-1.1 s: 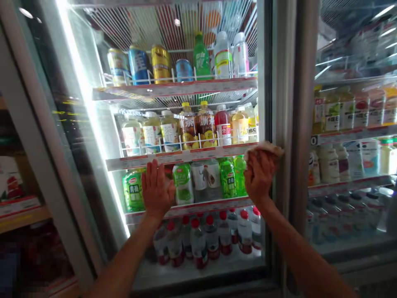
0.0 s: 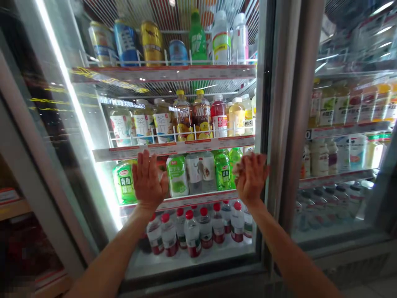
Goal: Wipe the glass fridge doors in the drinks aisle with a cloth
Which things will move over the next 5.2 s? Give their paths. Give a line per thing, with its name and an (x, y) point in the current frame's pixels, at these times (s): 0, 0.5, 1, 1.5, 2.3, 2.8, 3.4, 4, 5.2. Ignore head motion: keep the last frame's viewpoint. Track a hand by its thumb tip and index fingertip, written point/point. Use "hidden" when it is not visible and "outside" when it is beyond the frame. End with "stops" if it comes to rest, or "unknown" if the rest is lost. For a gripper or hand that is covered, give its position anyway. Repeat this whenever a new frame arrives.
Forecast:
crumpled beige cleaning cloth: (248, 164) (234, 166) (215, 181) (208, 168) (255, 128) (248, 118) (255, 99) (255, 81) (250, 44)
left hand: (167, 173)/(154, 154) (166, 173)/(155, 155) (166, 173)/(155, 154) (166, 173)/(155, 155) (165, 173)/(154, 155) (164, 173)/(155, 155) (147, 138)/(128, 116) (146, 138)/(126, 114) (145, 99)/(129, 73)
right hand: (236, 172)/(240, 158) (229, 175)/(226, 163) (213, 190)/(208, 179) (209, 178)/(202, 167) (244, 138)/(247, 122) (239, 129)/(238, 115) (242, 111)/(245, 95) (244, 89)/(248, 70) (235, 54)/(241, 35)

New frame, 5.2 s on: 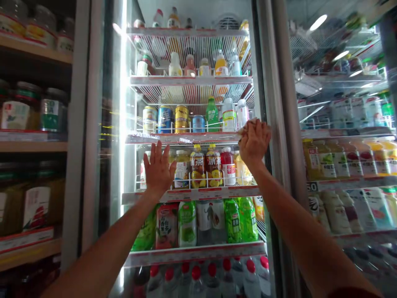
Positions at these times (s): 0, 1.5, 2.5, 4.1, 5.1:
crumpled beige cleaning cloth: (251, 129) (148, 163) (142, 152) (230, 156) (249, 186)
left hand: (175, 161)/(168, 145) (125, 177)/(119, 163) (98, 178)/(93, 162) (172, 185)/(165, 169) (177, 197)/(169, 180)
right hand: (241, 135)/(244, 123) (147, 173)/(139, 160) (136, 169)/(128, 158) (220, 169)/(221, 154) (243, 196)/(241, 182)

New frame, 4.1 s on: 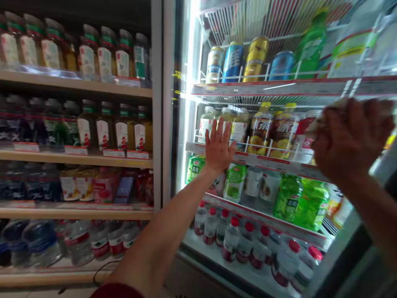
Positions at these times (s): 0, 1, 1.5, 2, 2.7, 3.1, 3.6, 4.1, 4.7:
crumpled beige cleaning cloth: (344, 114) (362, 169) (347, 180) (333, 195) (274, 186) (302, 181) (329, 177) (371, 173) (349, 160)
left hand: (235, 141)/(230, 123) (236, 155)/(232, 136) (239, 173)/(237, 156) stops
right hand: (312, 133)/(322, 112) (338, 179)/(344, 160) (328, 189)/(337, 170) (319, 201)/(327, 183) (263, 200)/(261, 184) (291, 190)/(295, 173) (312, 186)/(321, 168) (345, 181)/(359, 162) (327, 171)/(342, 151)

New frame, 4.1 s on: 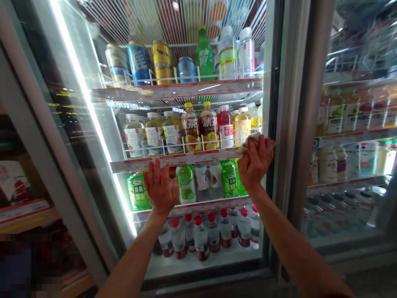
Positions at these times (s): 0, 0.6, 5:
crumpled beige cleaning cloth: (254, 145) (242, 140) (173, 170)
right hand: (245, 155)/(248, 140) (235, 152)/(237, 135) unknown

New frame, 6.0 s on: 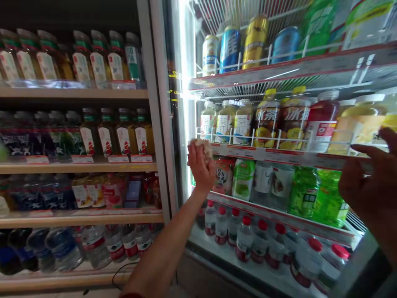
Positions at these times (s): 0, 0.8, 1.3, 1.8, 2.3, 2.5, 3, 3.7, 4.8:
crumpled beige cleaning cloth: (200, 151) (266, 162) (257, 142) (263, 136) (271, 132) (223, 113) (277, 115) (288, 85) (274, 73)
left hand: (211, 160)/(202, 145) (261, 178)/(277, 164) (255, 157)/(263, 139) (260, 154)/(269, 135) (269, 149)/(276, 128) (232, 128)/(225, 108) (276, 135)/(284, 112) (294, 105)/(300, 76) (284, 92)/(280, 64)
right hand: (350, 160)/(350, 147) (356, 161)/(355, 148) (352, 162)/(353, 147) (351, 162)/(354, 145) (353, 163)/(352, 148) (353, 163)/(351, 148) (356, 162)/(357, 146) outside outside

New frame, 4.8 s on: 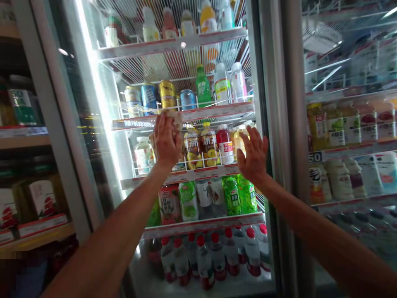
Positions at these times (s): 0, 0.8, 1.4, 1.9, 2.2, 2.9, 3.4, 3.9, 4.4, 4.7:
crumpled beige cleaning cloth: (171, 123) (177, 154) (181, 171) (165, 177) (134, 177) (114, 188) (144, 185) (155, 186) (159, 179) (170, 176)
left hand: (182, 134)/(174, 118) (180, 168)/(182, 153) (182, 185)/(184, 170) (172, 189)/(168, 174) (148, 187)/(137, 174) (130, 191)/(114, 181) (156, 194)/(147, 181) (164, 195)/(156, 181) (166, 189)/(162, 175) (177, 188)/(173, 173)
right hand: (237, 149)/(238, 131) (219, 141)/(216, 124) (219, 143)/(215, 127) (218, 153)/(211, 141) (219, 155)/(213, 143) (220, 159)/(215, 149) stops

